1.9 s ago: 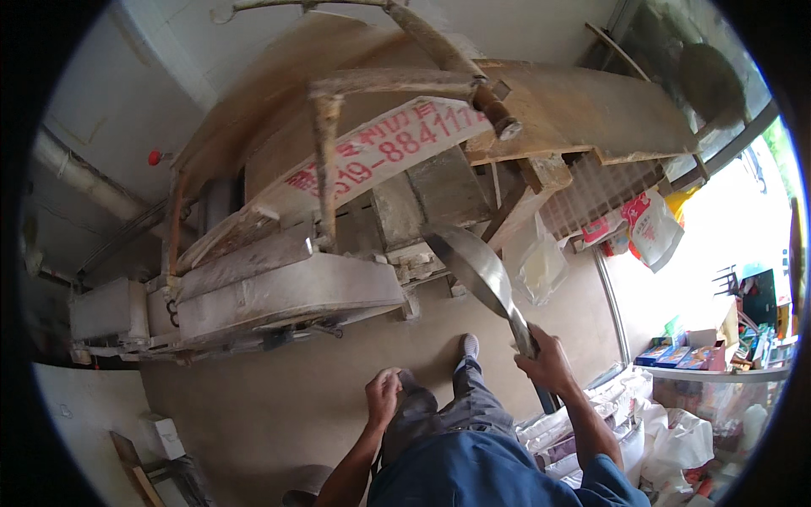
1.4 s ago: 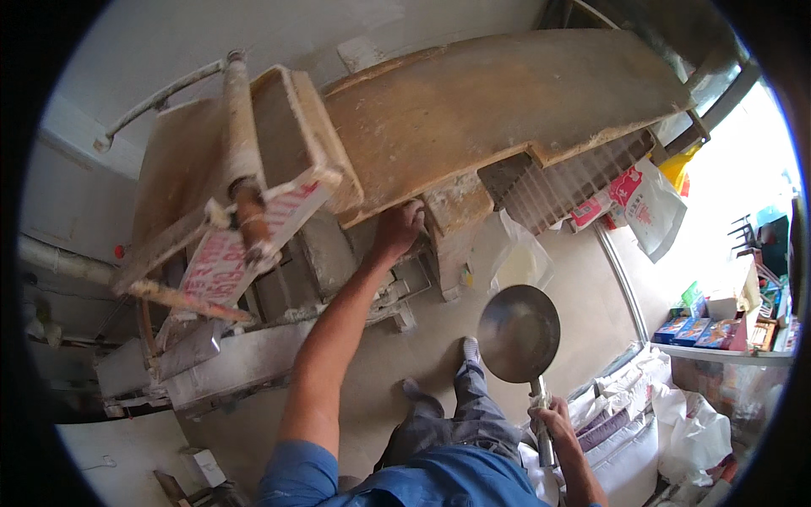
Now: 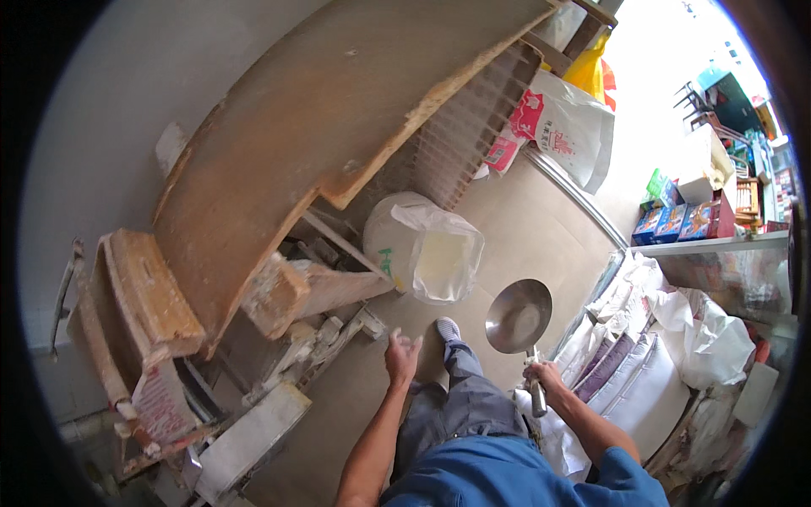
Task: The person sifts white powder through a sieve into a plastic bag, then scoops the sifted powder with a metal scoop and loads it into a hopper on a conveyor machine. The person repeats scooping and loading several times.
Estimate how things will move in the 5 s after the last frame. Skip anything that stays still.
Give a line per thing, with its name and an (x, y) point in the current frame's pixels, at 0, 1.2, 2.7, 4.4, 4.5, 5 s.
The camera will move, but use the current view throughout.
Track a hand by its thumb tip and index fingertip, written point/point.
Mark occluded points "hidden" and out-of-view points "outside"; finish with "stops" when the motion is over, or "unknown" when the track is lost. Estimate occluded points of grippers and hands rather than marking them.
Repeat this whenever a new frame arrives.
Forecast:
metal scoop: (521, 324) (443, 267) (492, 328) (224, 462) (239, 466) outside
small white flour bag: (422, 248) (416, 229) (429, 251) stops
left hand: (420, 339)/(400, 329) (417, 259)/(424, 248) (389, 373)/(391, 360) (307, 506)/(308, 502) (305, 500)/(306, 496) (305, 463)/(308, 464)
right hand: (526, 368)/(526, 370) (442, 301)/(442, 306) (474, 362)/(473, 362) (266, 460)/(261, 453) (289, 469)/(284, 462) outside

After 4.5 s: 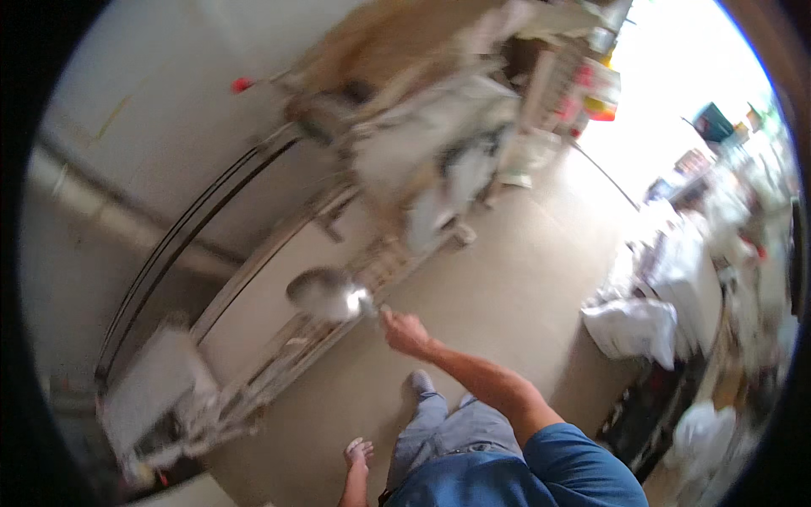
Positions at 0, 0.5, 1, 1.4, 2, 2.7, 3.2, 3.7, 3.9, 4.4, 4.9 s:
metal scoop: (331, 297) (575, 404) outside outside outside hidden hidden hidden hidden hidden hidden
large white woven sack: (701, 440) (701, 440) (701, 440) (701, 440) (701, 440) (732, 421) (735, 420) (745, 422) (746, 403) (726, 313) (674, 215)
left hand: (358, 441)/(359, 438) (389, 358)/(389, 363) (567, 334)/(563, 326) (600, 326)/(593, 323) (704, 410)/(699, 407) (716, 452)/(730, 435) (732, 438)/(736, 435) unknown
right hand: (391, 332)/(388, 317) (544, 438)/(551, 434) (617, 500)/(614, 500) (620, 491)/(616, 484) (678, 478)/(673, 472) (734, 441)/(737, 439) (725, 448)/(726, 445) (728, 440)/(727, 439) (737, 425)/(736, 420) (727, 321)/(720, 312) (670, 216)/(663, 220)

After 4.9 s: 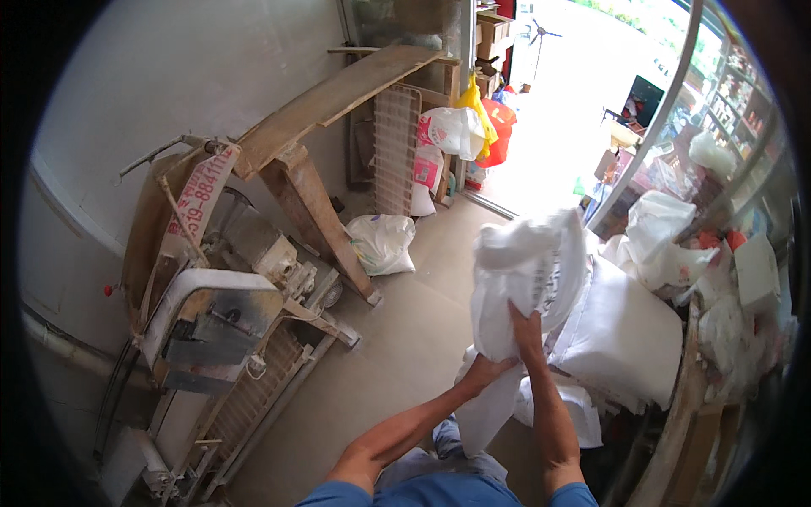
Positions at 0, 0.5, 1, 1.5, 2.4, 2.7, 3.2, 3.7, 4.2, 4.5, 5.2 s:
large white woven sack: (522, 298) (426, 204) (358, 176) (356, 208) (355, 210) (348, 191) (356, 230) (360, 221) (378, 201) (378, 201) hidden
left hand: (516, 360)/(508, 337) (439, 232)/(426, 226) (359, 206)/(351, 208) (358, 235)/(352, 241) (357, 229)/(350, 236) (343, 210)/(333, 214) (353, 245)/(351, 252) (359, 231)/(358, 241) (425, 214)/(435, 225) (457, 238)/(454, 247) (469, 270)/(463, 272)
right hand: (510, 303)/(511, 305) (517, 268)/(524, 266) (493, 303)/(495, 311) (478, 311)/(482, 317) (475, 301)/(479, 306) (473, 301)/(477, 306) (480, 321)/(484, 327) (469, 321)/(472, 328) (494, 227)/(501, 219) (489, 258)/(485, 265) (463, 369)/(451, 374)

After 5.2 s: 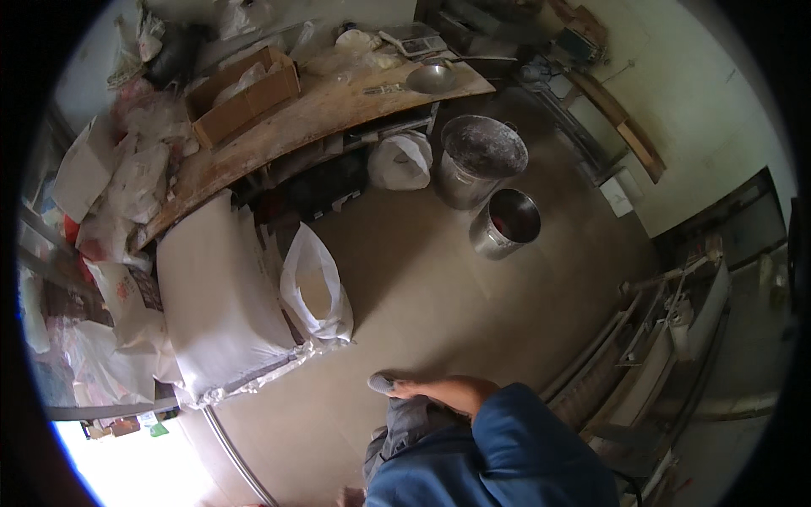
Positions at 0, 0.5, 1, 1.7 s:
left hand: (332, 478)/(337, 477) (322, 494)/(328, 493) outside/(305, 506) outside
right hand: (382, 395)/(394, 393) (376, 396)/(386, 399) (312, 422)/(322, 422) (189, 450)/(194, 448)

